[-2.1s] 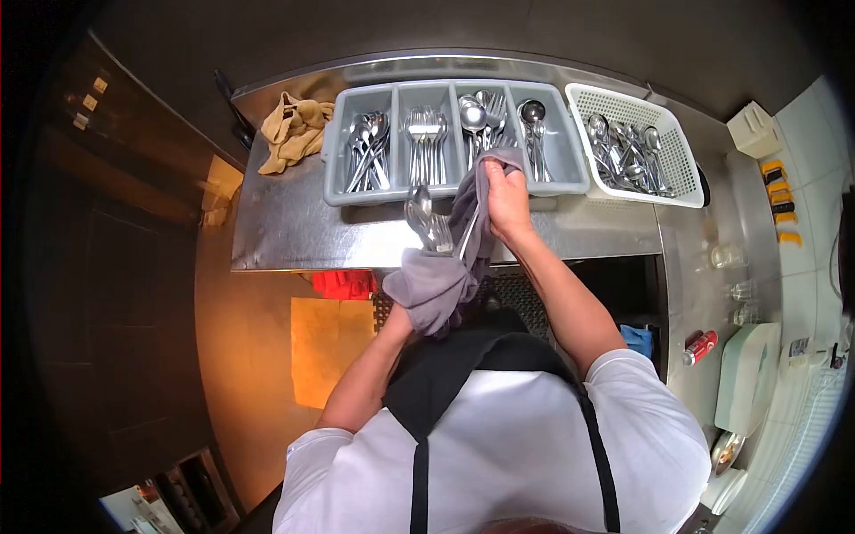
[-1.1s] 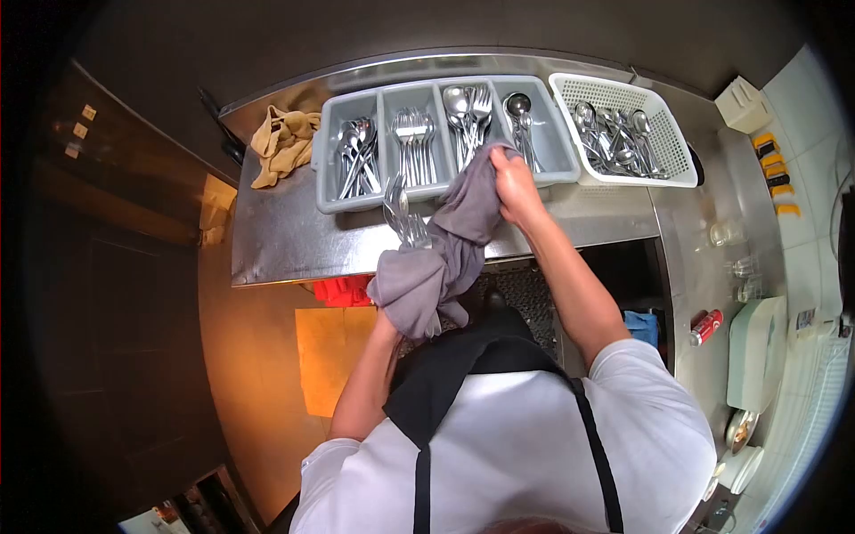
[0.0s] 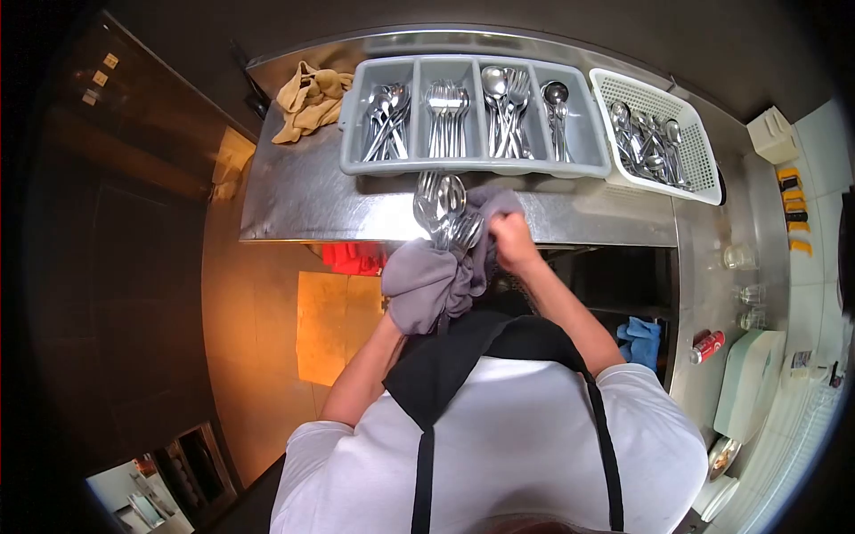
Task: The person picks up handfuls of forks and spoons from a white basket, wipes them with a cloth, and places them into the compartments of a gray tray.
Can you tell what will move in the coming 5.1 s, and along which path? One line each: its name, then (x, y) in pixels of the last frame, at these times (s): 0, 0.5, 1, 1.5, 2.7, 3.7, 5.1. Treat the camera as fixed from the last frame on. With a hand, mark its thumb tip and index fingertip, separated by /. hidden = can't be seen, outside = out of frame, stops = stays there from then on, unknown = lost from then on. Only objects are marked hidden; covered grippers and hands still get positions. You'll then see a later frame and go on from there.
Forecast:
purple-gray cloth: (444, 267) (457, 252) (440, 256) (438, 271) (411, 257) (406, 249) (466, 237)
bunch of forks and spoons: (441, 214) (424, 231) (429, 196) (412, 240) (390, 212) (365, 206) (455, 185)
steel spoon: (452, 200) (485, 201) (477, 168) (478, 139) hidden hidden hidden
small steel fork: hidden hidden (451, 202) hidden (421, 203) hidden hidden
left hand: (462, 277)/(459, 281) (440, 279)/(440, 276) (459, 257)/(461, 253) (446, 295)/(447, 291) (416, 277)/(420, 271) (398, 262)/(400, 247) (476, 249)/(481, 246)
right hand: (482, 213)/(475, 196) (515, 140)/(512, 142) (460, 203)/(452, 195) (461, 192)/(452, 203) (433, 189)/(428, 172) (438, 168)/(433, 178) (504, 168)/(493, 163)

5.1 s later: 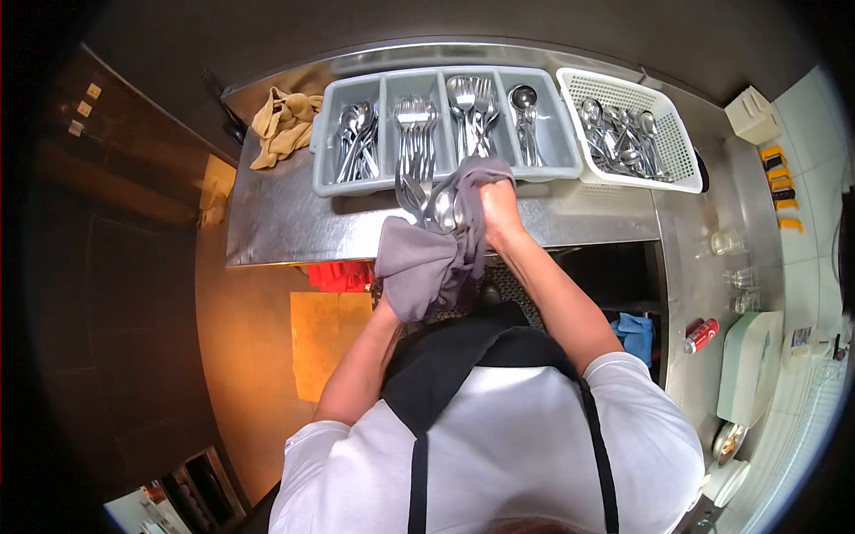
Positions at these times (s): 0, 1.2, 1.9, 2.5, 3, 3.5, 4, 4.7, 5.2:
purple-gray cloth: (436, 251) (432, 259) (376, 262) (366, 265) (345, 267) (377, 257) (407, 248) (400, 241) (429, 237)
bunch of forks and spoons: (422, 200) (407, 205) (330, 219) (328, 212) (317, 214) (360, 212) (394, 196) (388, 190) (403, 201)
steel spoon: (449, 214) (459, 146) hidden hidden hidden hidden hidden hidden hidden
steel spoon: hidden hidden (362, 225) (362, 179) hidden hidden hidden hidden hidden
left hand: (447, 261)/(452, 258) (433, 255)/(435, 253) (371, 262)/(377, 257) (376, 260)/(374, 247) (358, 262)/(356, 256) (392, 271)/(392, 258) (419, 265)/(420, 256) (408, 254)/(411, 246) (416, 274)/(420, 252)
right hand: (468, 180)/(456, 176) (457, 204)/(447, 210) (383, 213)/(371, 205) (369, 234)/(363, 235) (346, 223)/(344, 222) (383, 204)/(379, 205) (413, 207)/(414, 177) (403, 200)/(403, 191) (466, 143)/(475, 127)

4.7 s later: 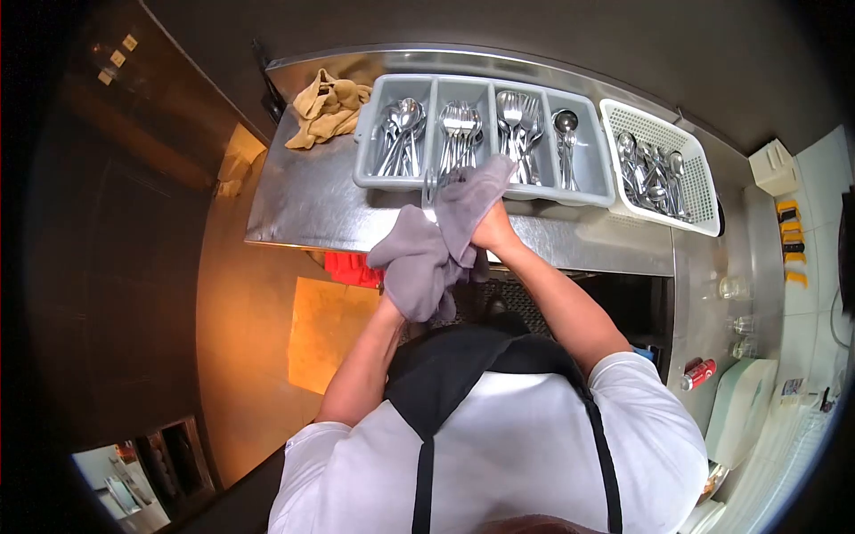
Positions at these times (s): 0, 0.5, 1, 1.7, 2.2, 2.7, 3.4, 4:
purple-gray cloth: (438, 243) (467, 243) (468, 238) (493, 247) (512, 245) (493, 249) (508, 237) (483, 250)
bunch of forks and spoons: (433, 191) (446, 204) (464, 184) hidden hidden hidden hidden hidden
large steel fork: hidden hidden hidden (504, 227) (531, 193) (554, 170) hidden hidden
left hand: (443, 256)/(447, 249) (448, 278)/(455, 256) (472, 260)/(477, 244) (488, 273)/(492, 261) (493, 283)/(495, 272) (510, 251)/(511, 246) (503, 236)/(497, 241) (461, 242)/(459, 238)
right hand: (448, 203)/(449, 194) (516, 158)/(525, 144) (477, 217)/(477, 207) (525, 175)/(521, 170) (586, 171)/(573, 162) (524, 226)/(516, 221) (525, 224)/(528, 211) (517, 182)/(520, 184)

